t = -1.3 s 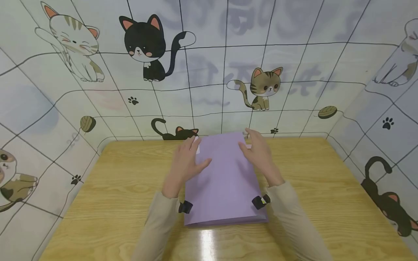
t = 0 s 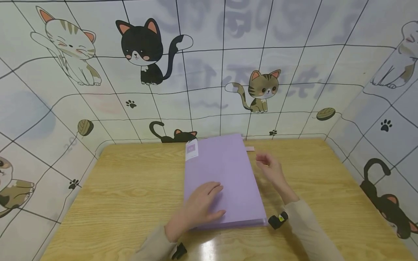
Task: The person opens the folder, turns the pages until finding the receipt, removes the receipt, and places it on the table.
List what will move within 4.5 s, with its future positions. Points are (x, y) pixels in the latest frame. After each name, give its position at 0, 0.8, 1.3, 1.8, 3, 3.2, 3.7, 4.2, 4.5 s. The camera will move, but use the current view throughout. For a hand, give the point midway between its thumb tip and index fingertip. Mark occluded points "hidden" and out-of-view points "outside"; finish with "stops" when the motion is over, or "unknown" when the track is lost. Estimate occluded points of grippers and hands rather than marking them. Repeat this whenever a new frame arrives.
purple folder: (222, 181) (221, 181) (221, 180) (218, 177) (190, 184) (186, 184) (181, 185) stops
left hand: (226, 200) (226, 214) (224, 213) (216, 208) (185, 198) (177, 196) (149, 194) (128, 197) (115, 202)
right hand: (259, 159) (255, 168) (251, 169) (241, 171) (236, 173) stops

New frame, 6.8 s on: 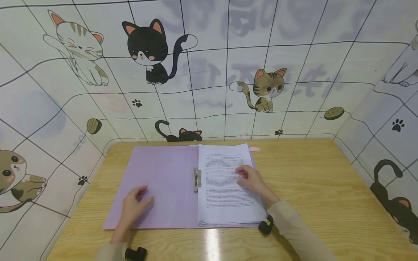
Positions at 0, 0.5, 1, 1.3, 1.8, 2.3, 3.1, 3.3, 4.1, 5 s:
printed white page: (229, 184) (229, 184) (229, 184) (229, 184) (229, 184) (228, 182) (228, 178) (227, 177) (223, 173) (212, 172)
left hand: (152, 193) (159, 188) stops
right hand: (239, 176) (240, 177) (239, 169) (238, 156) (239, 145) (242, 142) (241, 151) (240, 152) (230, 151) (210, 152)

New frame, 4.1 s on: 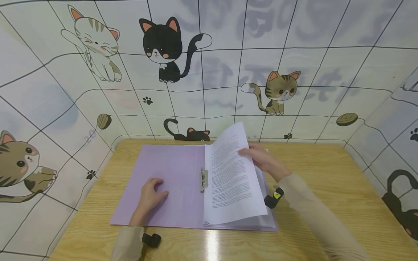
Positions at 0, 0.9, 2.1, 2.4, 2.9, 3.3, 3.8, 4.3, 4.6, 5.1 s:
printed white page: (232, 175) (221, 173) (203, 173) (200, 173) (197, 175) (194, 177) (191, 179) (185, 179) stops
left hand: (167, 188) (167, 188) (182, 191) (187, 197) (188, 202) (179, 200) (168, 198) (159, 196) (158, 199) (157, 203)
right hand: (240, 152) (219, 153) (202, 152) (199, 152) (196, 154) (193, 156) (190, 159) (195, 161) (204, 160) (227, 156)

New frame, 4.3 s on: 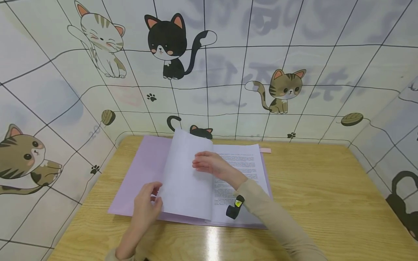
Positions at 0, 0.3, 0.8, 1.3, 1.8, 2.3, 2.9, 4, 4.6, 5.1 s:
printed white page: (236, 185) (236, 185) (236, 185) (236, 185) (236, 185) (236, 181) (237, 179) (235, 178) (235, 176) (233, 174)
left hand: (162, 193) (161, 195) (159, 199) (164, 199) (167, 202) stops
right hand: (198, 158) (207, 158) (230, 154) (251, 148) (263, 143) (262, 143) (261, 146) (256, 154) (254, 157) (251, 159)

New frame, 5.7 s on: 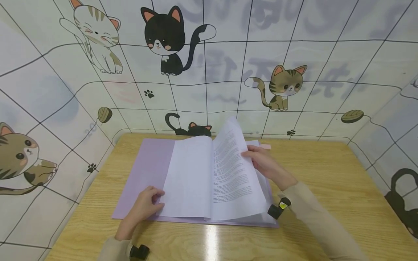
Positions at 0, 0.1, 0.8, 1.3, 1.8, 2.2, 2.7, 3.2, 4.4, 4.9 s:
printed white page: (232, 172) (231, 172) (227, 169) (223, 166) (218, 166) (216, 166) (210, 172) (198, 172) (187, 177) (187, 176)
left hand: (166, 200) (166, 200) (195, 199) (213, 199) (220, 199) (215, 199) (198, 193) (178, 193) (166, 200) (166, 202)
right hand: (242, 152) (240, 152) (230, 147) (225, 147) (220, 147) (218, 148) (218, 151) (225, 152) (246, 152) (256, 147)

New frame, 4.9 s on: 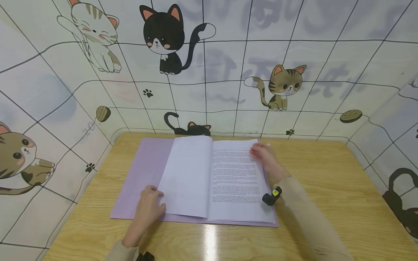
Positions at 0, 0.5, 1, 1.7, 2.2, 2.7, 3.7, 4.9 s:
printed white page: (236, 181) (236, 181) (236, 179) (236, 176) (237, 174) (237, 174) (234, 171) (228, 165)
left hand: (165, 202) (166, 202) (166, 201) (166, 201) (166, 201) (167, 201) (167, 201) (225, 198)
right hand: (255, 146) (262, 141) (260, 142) (257, 150) (253, 154) (252, 157) (247, 159) (231, 151)

